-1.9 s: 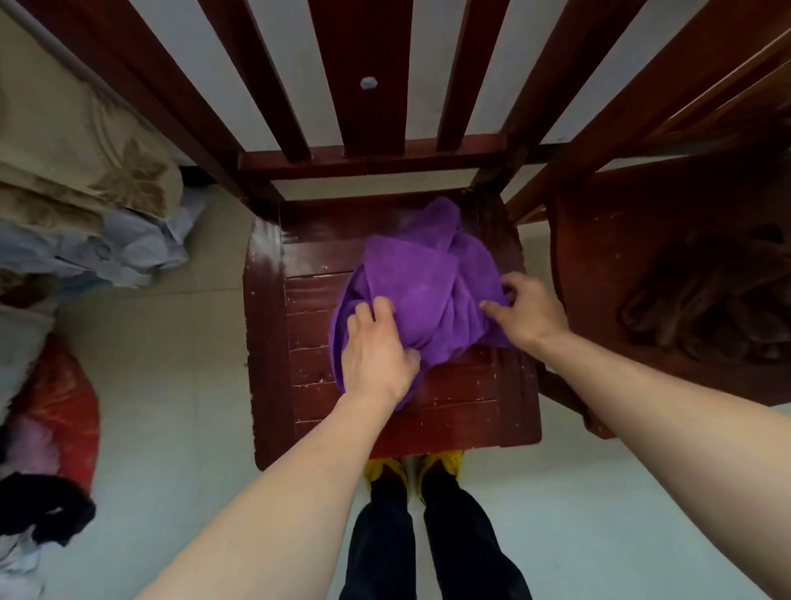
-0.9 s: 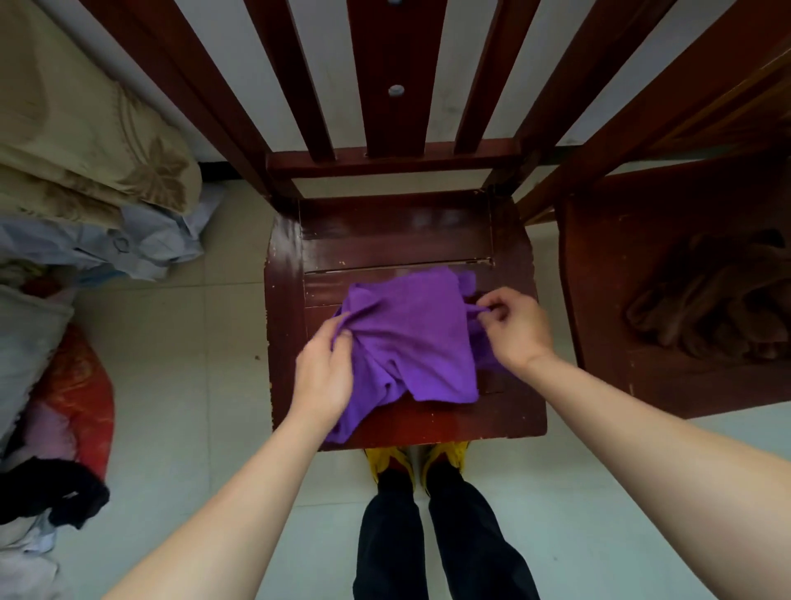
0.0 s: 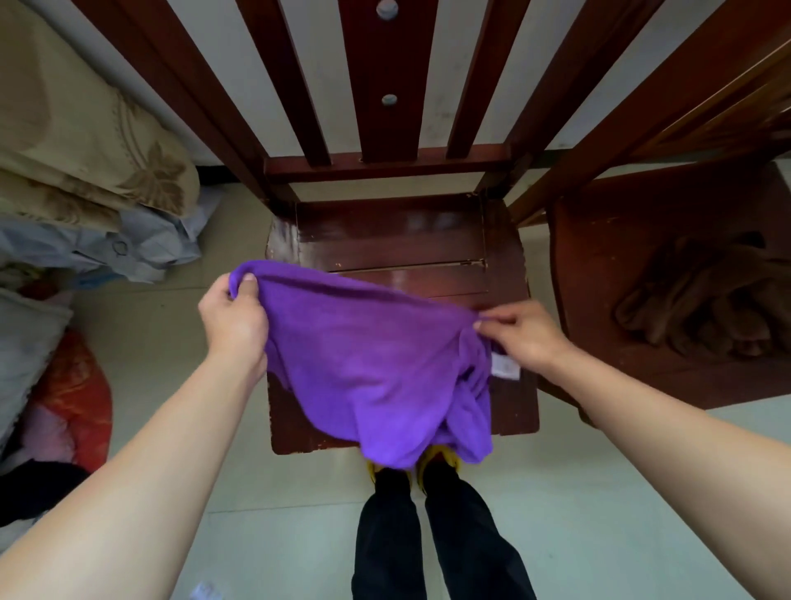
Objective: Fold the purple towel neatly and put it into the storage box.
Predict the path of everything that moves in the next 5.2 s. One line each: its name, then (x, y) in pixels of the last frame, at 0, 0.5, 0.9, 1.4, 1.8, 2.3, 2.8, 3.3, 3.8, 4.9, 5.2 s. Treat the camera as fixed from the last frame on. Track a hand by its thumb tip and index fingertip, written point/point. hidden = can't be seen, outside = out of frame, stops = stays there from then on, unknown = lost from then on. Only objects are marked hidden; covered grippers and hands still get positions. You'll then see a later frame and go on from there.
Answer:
purple towel: (377, 359) (396, 310) (386, 329) (386, 341) (440, 302) (408, 297) (406, 298) (359, 322) (383, 331) (392, 342) (391, 339)
left hand: (248, 276)/(263, 277) (255, 218)/(267, 214) (336, 341)/(311, 344) (316, 253)/(311, 227) (344, 265)/(326, 293) (308, 301)/(274, 299) (429, 382)/(408, 330) (303, 368)/(305, 359) (272, 297)/(277, 308) (307, 345)/(304, 344) (302, 341)/(295, 332)
right hand: (474, 329)/(471, 325) (515, 282)/(512, 303) (442, 365)/(455, 351) (417, 324)/(423, 319) (528, 183)/(530, 193) (443, 357)/(468, 333) (464, 253)/(468, 248) (345, 224)/(331, 213) (487, 290)/(487, 297) (446, 297)/(473, 256) (444, 242)/(439, 238)

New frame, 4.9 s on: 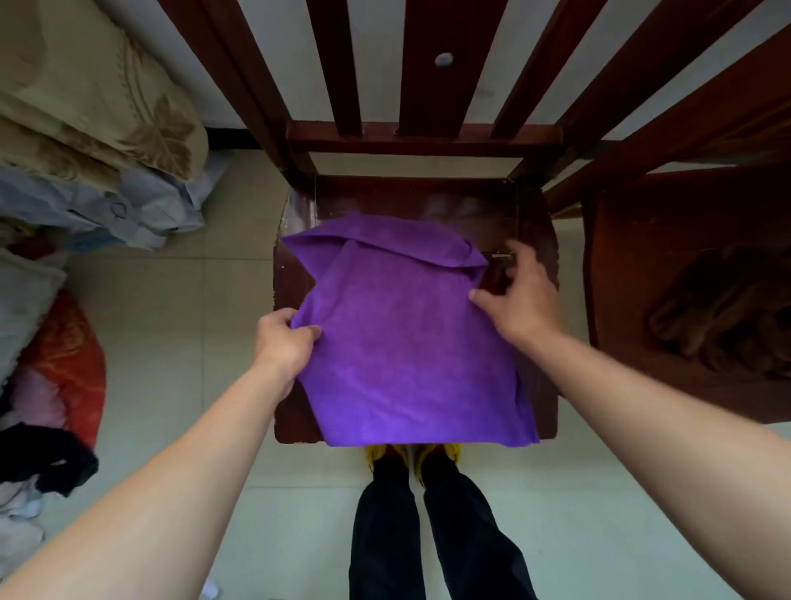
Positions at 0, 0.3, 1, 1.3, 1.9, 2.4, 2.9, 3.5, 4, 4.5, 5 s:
purple towel: (408, 334) (408, 331) (417, 324) (419, 315) (419, 323) (423, 320) (421, 316) (416, 317) (417, 309) (407, 333) (417, 331)
left hand: (318, 331)/(316, 330) (314, 326)/(307, 317) (330, 241)/(297, 213) (306, 204)/(300, 199) (313, 289)/(304, 269) (351, 314)/(337, 238) (349, 254)/(318, 195) (277, 425)/(266, 427) (339, 428)/(330, 435) (312, 436)/(303, 436) (317, 455)/(307, 458)
right hand: (472, 291)/(504, 248) (481, 231)/(474, 226) (512, 239)/(527, 221) (531, 216)/(544, 213) (544, 268)/(554, 237) (502, 255)/(520, 205) (507, 242)/(528, 198) (562, 404)/(558, 407) (505, 439)/(512, 439) (542, 430)/(534, 441) (539, 463)/(532, 467)

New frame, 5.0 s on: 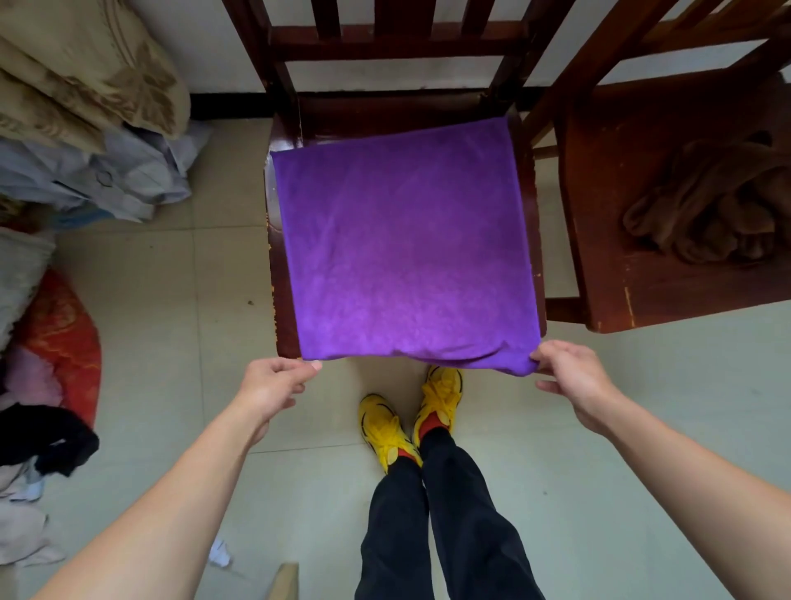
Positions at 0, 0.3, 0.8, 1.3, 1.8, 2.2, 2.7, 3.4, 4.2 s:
purple towel: (408, 247) (404, 248) (400, 258) (397, 247) (396, 246) (401, 255) (396, 244) (405, 252) (451, 453)
left hand: (320, 364)/(311, 368) (338, 368)/(334, 358) (274, 337)/(261, 359) (282, 218)/(269, 221) (313, 370)/(307, 351) (301, 339)/(297, 351) (293, 258)/(273, 255) (280, 357)/(283, 373) outside
right hand: (532, 353)/(526, 355) (513, 346)/(518, 352) (544, 324)/(545, 336) (519, 210)/(521, 212) (506, 354)/(511, 337) (523, 315)/(529, 322) (519, 239)/(529, 239) (562, 320)/(564, 335) outside

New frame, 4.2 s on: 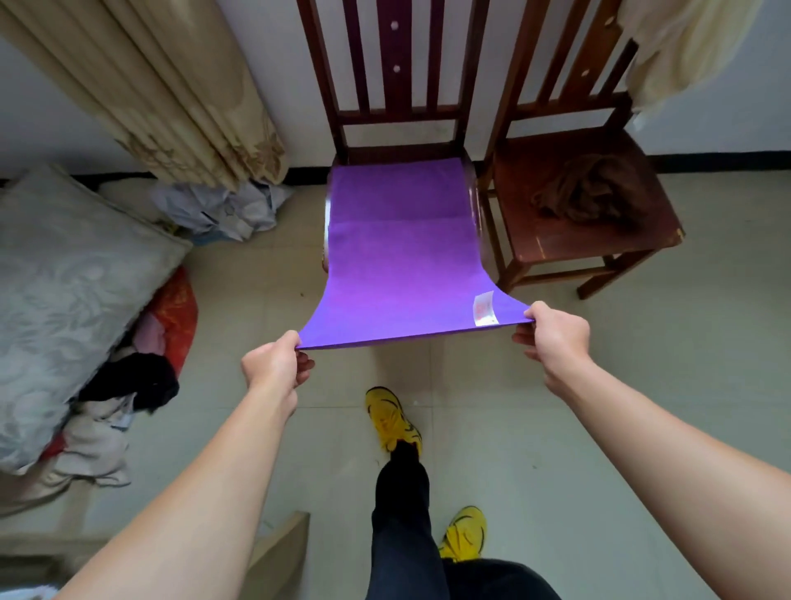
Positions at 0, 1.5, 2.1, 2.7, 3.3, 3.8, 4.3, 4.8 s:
purple towel: (404, 257) (403, 248) (403, 265) (404, 252) (397, 125) (401, 163) (400, 225) (399, 227)
left hand: (298, 343)/(298, 347) (324, 206)/(323, 208) (334, 223)/(333, 215) (334, 209)/(335, 203) (309, 65)/(318, 66) (322, 166)/(329, 162) (324, 250)/(330, 249) (326, 195)/(329, 197)
right hand: (528, 316)/(525, 319) (472, 204)/(473, 202) (464, 218)/(469, 214) (463, 195)/(465, 193) (485, 29)/(480, 36) (481, 144)/(479, 147) (481, 235)/(474, 235) (461, 184)/(457, 185)

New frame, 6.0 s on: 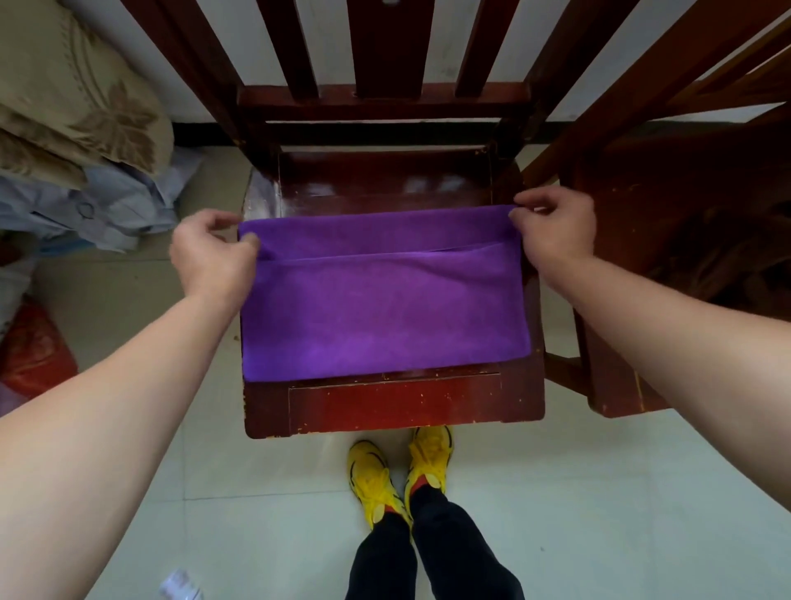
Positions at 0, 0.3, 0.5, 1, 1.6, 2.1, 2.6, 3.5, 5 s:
purple towel: (386, 294) (386, 297) (388, 297) (389, 273) (393, 271) (390, 280) (403, 278) (353, 285) (360, 285)
left hand: (253, 236)/(241, 220) (286, 283)/(277, 258) (274, 286)/(264, 283) (247, 215)/(234, 203) (318, 294)/(304, 258) (283, 346)/(283, 336) (331, 335)/(320, 270) (218, 374)/(204, 356) (330, 280)/(337, 270)
right hand: (515, 210)/(514, 197) (493, 268)/(487, 242) (503, 260)/(504, 260) (522, 195)/(531, 179) (474, 257)/(476, 219) (516, 294)/(530, 298) (499, 276)/(499, 263) (304, 276)/(329, 242) (390, 305)/(421, 301)

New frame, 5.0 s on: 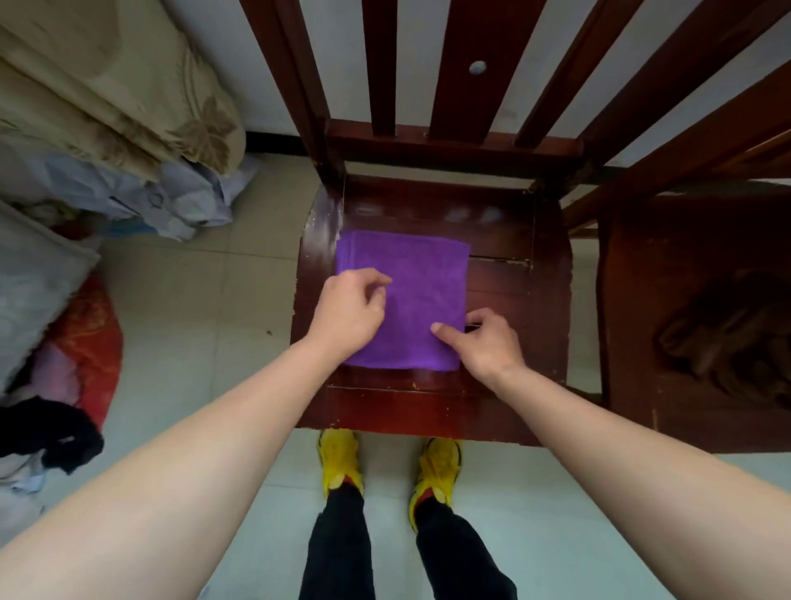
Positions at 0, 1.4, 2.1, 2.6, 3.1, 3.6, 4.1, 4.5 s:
purple towel: (404, 301) (390, 304) (373, 328) (670, 582) hidden hidden hidden hidden
left hand: (379, 293)/(386, 285) (363, 257)/(412, 238) (355, 280)/(391, 271) (575, 525)/(589, 461) unknown
right hand: (430, 322)/(457, 322) (348, 391)/(383, 337) (372, 365)/(407, 352) outside unknown

